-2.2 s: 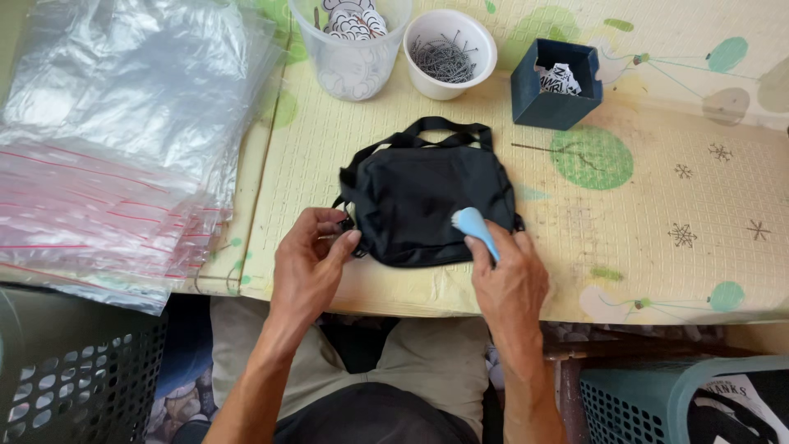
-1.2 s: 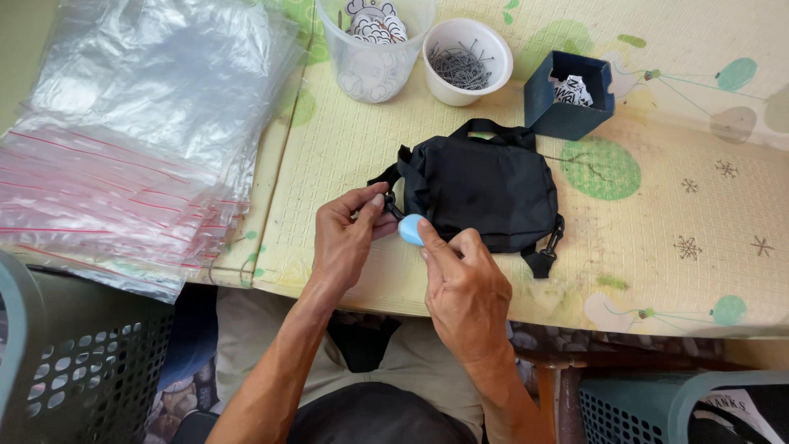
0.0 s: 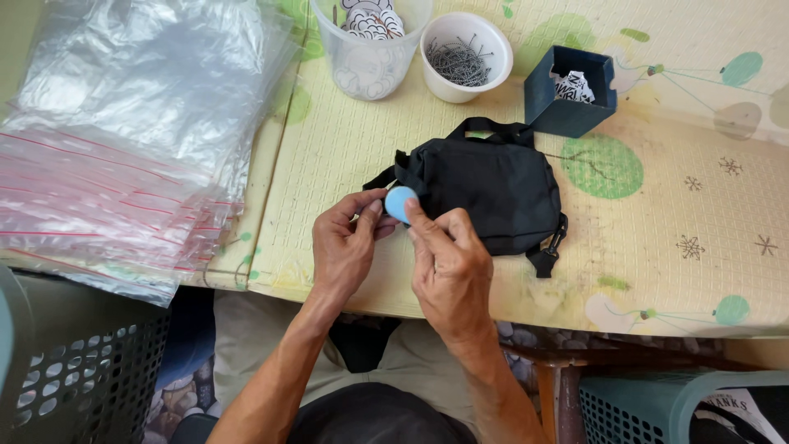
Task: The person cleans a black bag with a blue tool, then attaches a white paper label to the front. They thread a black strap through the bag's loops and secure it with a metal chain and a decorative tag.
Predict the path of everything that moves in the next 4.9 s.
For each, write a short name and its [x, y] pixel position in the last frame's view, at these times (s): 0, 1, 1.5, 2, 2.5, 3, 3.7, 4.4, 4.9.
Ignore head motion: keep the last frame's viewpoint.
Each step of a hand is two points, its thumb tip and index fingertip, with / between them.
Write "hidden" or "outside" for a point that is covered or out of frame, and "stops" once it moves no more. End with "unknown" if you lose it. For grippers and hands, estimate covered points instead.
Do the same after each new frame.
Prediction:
small light blue brush: [404, 207] [439, 234] [404, 239] [433, 236] [441, 232] [423, 236] [428, 251] [438, 246] [429, 258]
left hand: [375, 203]/[386, 192] [394, 211]/[380, 196] [371, 229]/[373, 220] [370, 237]/[383, 225] [381, 228]/[390, 214] [387, 219]/[396, 231] [395, 224]/[394, 234] [366, 255]/[386, 246] [377, 253]/[387, 263]
right hand: [415, 227]/[404, 202] [446, 250]/[440, 227] [409, 256]/[398, 236] [445, 246]/[438, 224] [450, 256]/[449, 226] [428, 262]/[431, 233] [436, 272]/[432, 242] [444, 271]/[445, 237] [438, 283]/[430, 251]

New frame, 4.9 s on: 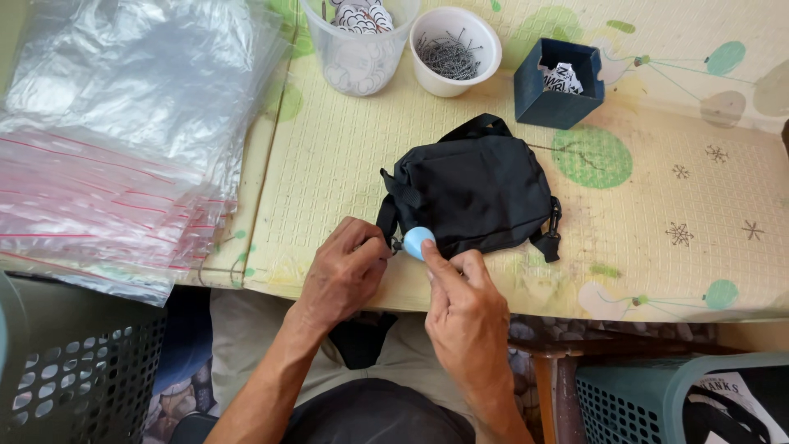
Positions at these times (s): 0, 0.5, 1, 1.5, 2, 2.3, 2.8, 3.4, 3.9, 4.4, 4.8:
black shoulder bag with strap: [472, 195] [474, 194] [474, 193] [469, 192] [462, 193] [462, 192] [460, 191] [460, 183] [413, 208] [409, 184] [403, 177]
small light blue brush: [422, 245] [409, 237] [405, 232] [436, 238] [543, 235] [609, 218] [617, 231] stops
left hand: [371, 245]/[381, 255] [380, 242]/[381, 254] [380, 240]/[376, 254] [368, 235]/[372, 251] [334, 231]/[354, 209] [375, 191]/[361, 158] [402, 184]/[389, 154] [434, 162]/[439, 125] [383, 182]/[390, 164] [368, 151]/[380, 130] [452, 229]/[433, 186]
right hand: [433, 273]/[424, 241] [425, 261]/[414, 233] [422, 258]/[411, 227] [449, 269]/[439, 236] [544, 265]/[552, 230] [603, 240]/[613, 221] [491, 199]/[529, 165] [451, 245]/[461, 223] [413, 199]/[428, 172] [529, 182]/[516, 169] [522, 191]/[544, 171]

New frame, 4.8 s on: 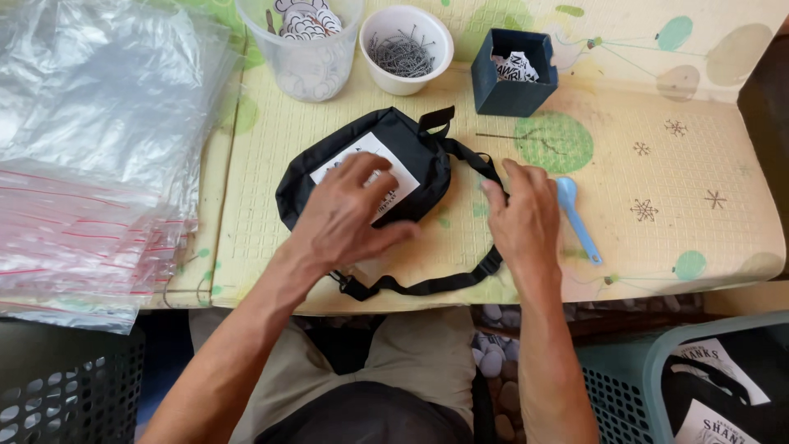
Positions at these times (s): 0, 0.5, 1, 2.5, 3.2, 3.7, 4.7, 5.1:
left hand: [416, 230]/[392, 189] [390, 192]/[385, 198] [401, 205]/[386, 212] [399, 191]/[400, 200] [382, 168]/[380, 184] [374, 159]/[374, 178] [396, 180]/[398, 189] [403, 189]/[404, 190]
right hand: [484, 186]/[504, 164] [612, 221]/[623, 198] [476, 186]/[490, 174] [495, 210]/[526, 190] [395, 233]/[398, 217] [495, 241]/[504, 223] [400, 212]/[402, 213] [422, 222]/[411, 200]

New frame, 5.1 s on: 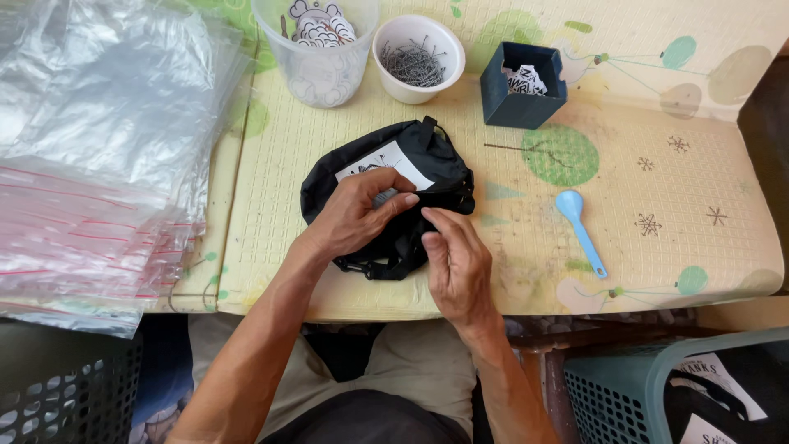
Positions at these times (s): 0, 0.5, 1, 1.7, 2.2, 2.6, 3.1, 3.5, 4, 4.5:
black shoulder bag with strap: [387, 194] [387, 189] [386, 192] [384, 186] [383, 183] [386, 180] stops
left hand: [414, 196]/[414, 197] [419, 256]/[394, 248] [401, 256]/[382, 261] [397, 269]/[394, 232] [396, 267]/[401, 236] [393, 254]/[398, 238] [385, 249]/[395, 237] [398, 268]/[396, 231] [406, 313]/[400, 228] [388, 303]/[402, 231]
right hand: [433, 230]/[421, 207] [435, 225]/[438, 225] [427, 213]/[426, 214] [394, 255]/[398, 226] [412, 259]/[409, 234] [412, 238]/[438, 221] [448, 257]/[479, 255] [467, 225]/[474, 213] [429, 217]/[427, 217] [413, 233]/[421, 240]

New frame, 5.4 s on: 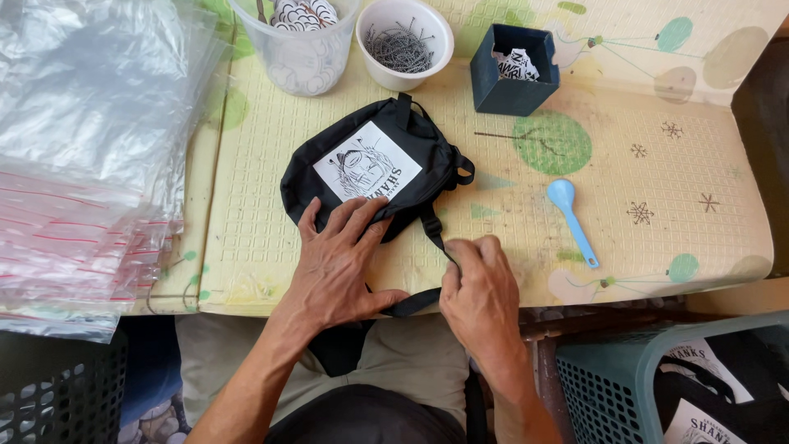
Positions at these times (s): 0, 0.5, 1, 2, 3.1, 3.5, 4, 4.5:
left hand: [408, 300]/[390, 222] [410, 303]/[389, 224] [415, 266]/[389, 228] [408, 200]/[426, 200] [406, 193]/[432, 198] [403, 203]/[428, 189] [389, 218]/[418, 174] [402, 215]/[448, 177]
right hand: [454, 263]/[446, 246] [471, 250]/[465, 232] [436, 221]/[440, 214] [444, 197]/[457, 194] [412, 224]/[406, 220] [431, 215]/[452, 196] [432, 222]/[443, 187] [419, 202]/[422, 187]

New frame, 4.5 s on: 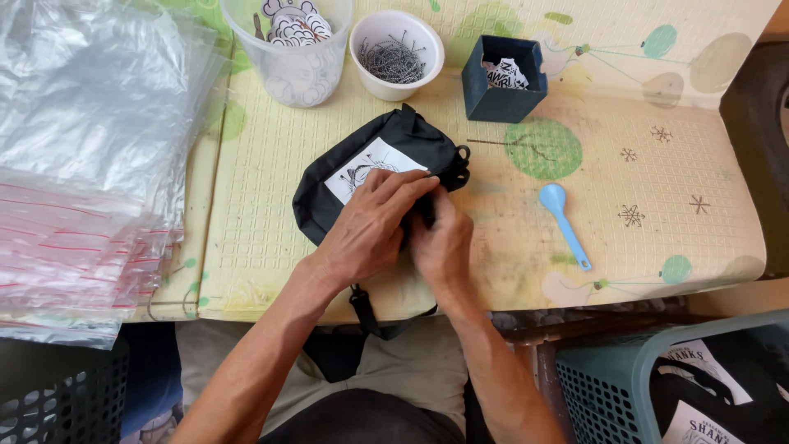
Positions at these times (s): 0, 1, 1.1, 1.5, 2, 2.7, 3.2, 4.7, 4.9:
left hand: [396, 219]/[440, 182] [410, 224]/[427, 223] [408, 226]/[426, 228] [410, 225]/[428, 218] [410, 224]/[427, 200] [416, 205]/[416, 201] [415, 213]/[421, 212] [419, 230]/[432, 227] [410, 223]/[424, 220]
right hand: [413, 207]/[416, 192] [448, 210]/[464, 185] [447, 193]/[478, 156] [446, 203]/[490, 166] [457, 205]/[455, 197] [417, 246]/[440, 217] [473, 245]/[456, 234] [456, 174]/[465, 127] [454, 168]/[457, 156]

